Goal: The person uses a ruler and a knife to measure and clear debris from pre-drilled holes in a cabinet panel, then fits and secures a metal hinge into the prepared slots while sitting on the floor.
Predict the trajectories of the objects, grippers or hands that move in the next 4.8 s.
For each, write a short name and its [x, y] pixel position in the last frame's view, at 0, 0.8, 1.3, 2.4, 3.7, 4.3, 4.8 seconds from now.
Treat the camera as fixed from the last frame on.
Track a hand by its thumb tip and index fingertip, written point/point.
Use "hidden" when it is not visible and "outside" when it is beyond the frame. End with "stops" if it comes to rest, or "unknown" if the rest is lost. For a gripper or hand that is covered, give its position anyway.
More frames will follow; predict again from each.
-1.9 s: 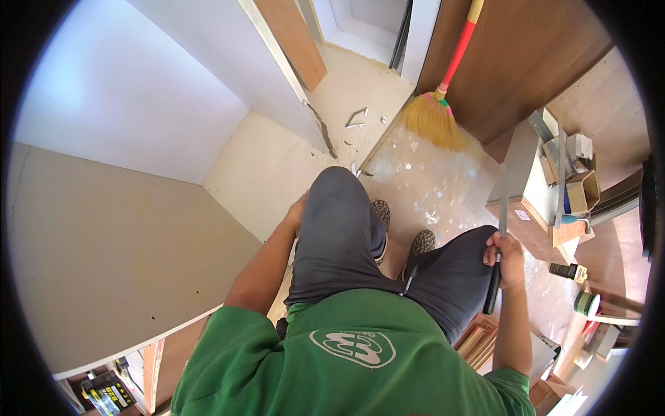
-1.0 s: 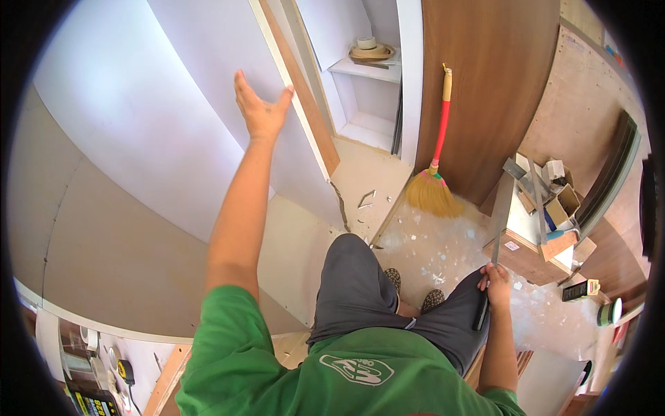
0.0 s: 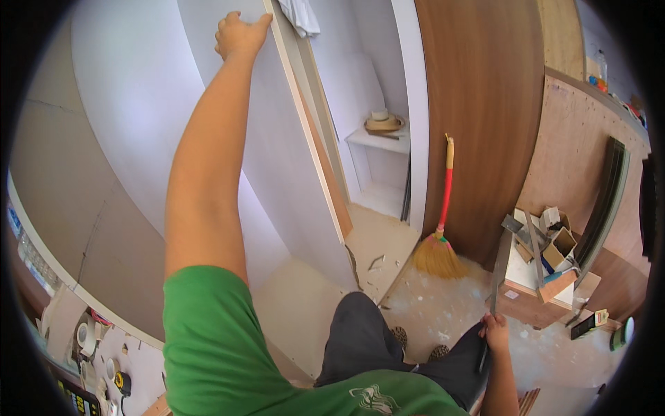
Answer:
long metal file with black handle: [492, 310] [482, 311] [429, 289] [422, 288] [474, 305] [470, 309] [471, 302]
left hand: [271, 15]/[237, 10] [402, 242]/[399, 242] [413, 286]/[416, 280] [423, 287]/[415, 277] [488, 356]/[502, 338] [504, 373]/[532, 365] [454, 369]/[491, 370]
right hand: [488, 314]/[484, 323] [477, 311]/[472, 318] [437, 310]/[437, 300] [431, 317]/[430, 299] [472, 312]/[473, 295] [468, 318]/[470, 306] [472, 315]/[474, 300]

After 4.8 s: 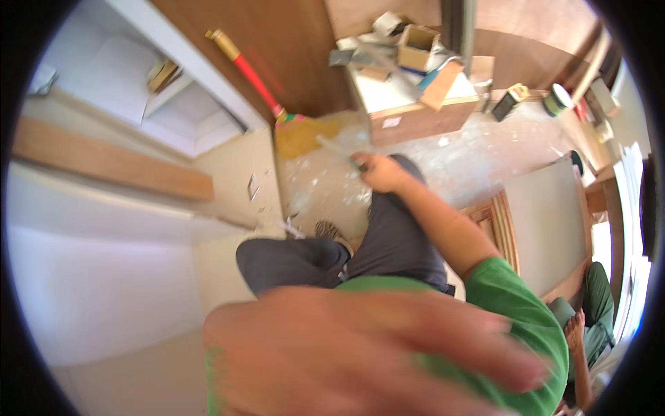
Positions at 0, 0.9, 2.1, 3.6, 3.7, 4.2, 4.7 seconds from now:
long metal file with black handle: [353, 161] [376, 169] [378, 165] [327, 188] [324, 189] [301, 241] [315, 231]
left hand: outside [305, 223]/[305, 222] [255, 247]/[248, 240] [245, 277]/[240, 278] stops
right hand: [365, 173]/[356, 157] [377, 180]/[377, 169] [376, 169]/[372, 163] [324, 193]/[313, 184] [320, 196]/[311, 184] [309, 248]/[309, 246] [319, 235]/[321, 233]

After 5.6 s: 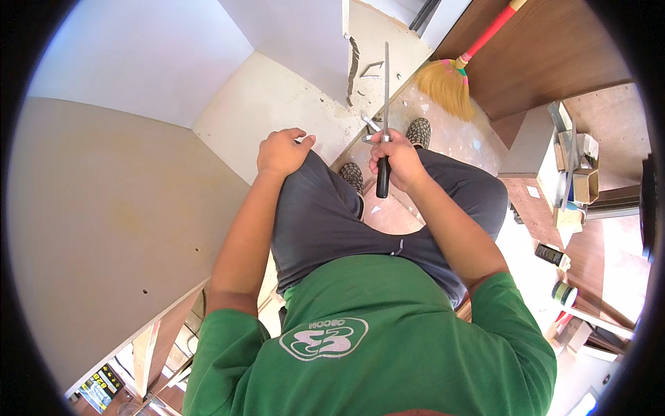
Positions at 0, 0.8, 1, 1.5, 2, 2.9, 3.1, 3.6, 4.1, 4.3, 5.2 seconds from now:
long metal file with black handle: [386, 123] [347, 58] [333, 54] [330, 58] [338, 57] [334, 55] [335, 56] [349, 49] [331, 55] [331, 55] [339, 58]
left hand: [311, 139]/[301, 137] [327, 95]/[317, 101] [317, 89]/[311, 99] [319, 86]/[313, 95] [318, 82]/[314, 93] [315, 83]/[311, 92] [319, 82]/[313, 93] [338, 68]/[329, 82] [314, 85]/[303, 100] [315, 84]/[306, 100] [320, 81]/[310, 94]
right hand: [374, 139]/[374, 140] [404, 15]/[385, 21] outside/[370, 11] [368, 5]/[357, 19] [371, 4]/[359, 21] outside outside outside outside/[369, 3] [367, 6]/[353, 17] [373, 14]/[362, 28]

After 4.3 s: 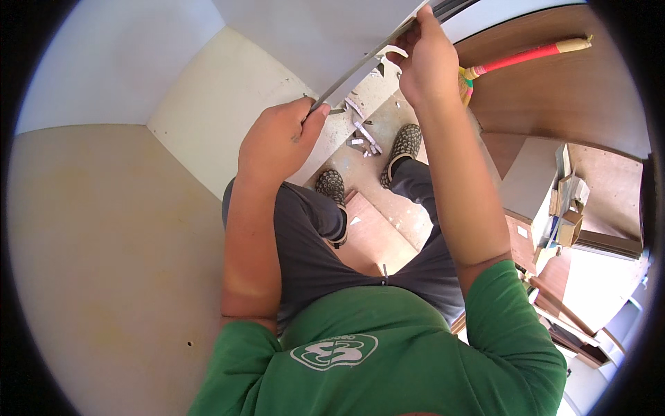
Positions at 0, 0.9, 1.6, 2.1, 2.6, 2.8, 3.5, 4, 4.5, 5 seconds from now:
long metal file with black handle: [356, 68] [363, 70] [367, 66] [371, 62] [350, 81] [356, 78] [348, 85] [359, 73] [355, 75] [344, 84]
left hand: [324, 108]/[306, 127] [331, 102]/[312, 115] [337, 98]/[322, 112] [337, 93]/[320, 107] [317, 117]/[307, 125] [324, 113]/[314, 121] [316, 119]/[302, 134] [331, 103]/[320, 110] [322, 109]/[317, 115] [312, 122]/[307, 129]
right hand: [425, 8]/[400, 17] [422, 17]/[401, 31] [420, 15]/[399, 33] [426, 10]/[409, 24] [405, 25]/[393, 50] [409, 23]/[394, 46] [403, 26]/[390, 49] [406, 25]/[399, 37] [414, 20]/[399, 37] [393, 34]/[386, 56]

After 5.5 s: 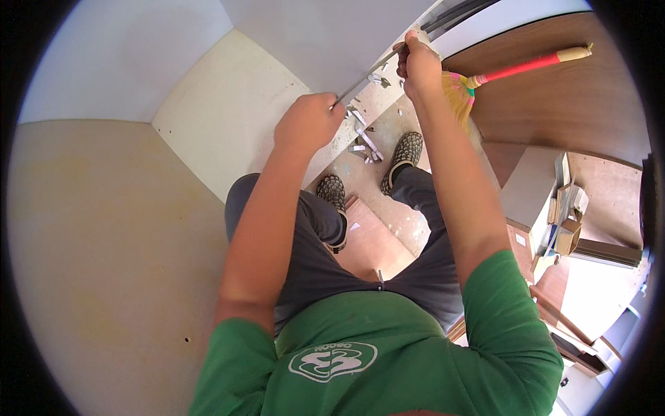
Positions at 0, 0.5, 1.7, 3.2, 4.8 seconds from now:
long metal file with black handle: [367, 76] [348, 87] [335, 130] [346, 105] [335, 116]
left hand: [338, 105]/[333, 110] [320, 121]/[307, 128] [317, 173]/[306, 177] [279, 222]/[263, 203] [283, 226]/[266, 206]
right hand: [409, 32]/[401, 49] [405, 36]/[395, 56] [395, 91]/[395, 76] [351, 93]/[325, 102] [340, 110]/[315, 127]

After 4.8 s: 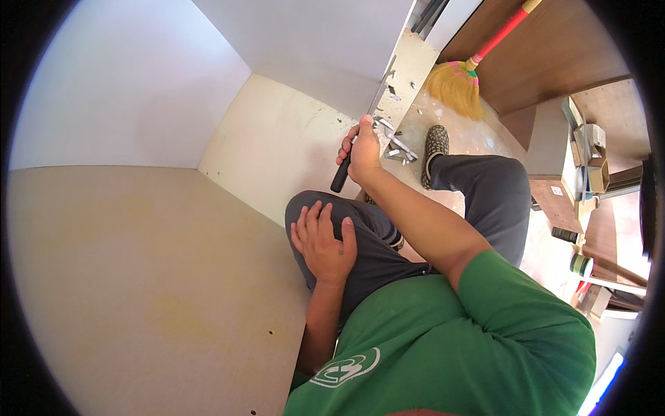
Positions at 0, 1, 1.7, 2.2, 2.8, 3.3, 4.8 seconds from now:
long metal file with black handle: [366, 122] [373, 99] [363, 118] [365, 106] [371, 98] [376, 93] [370, 88]
right hand: [368, 116]/[351, 134] [376, 89]/[360, 106] [365, 116]/[348, 131] [366, 102]/[350, 117] [370, 96]/[354, 110] [374, 90]/[357, 102] [372, 84]/[355, 99]

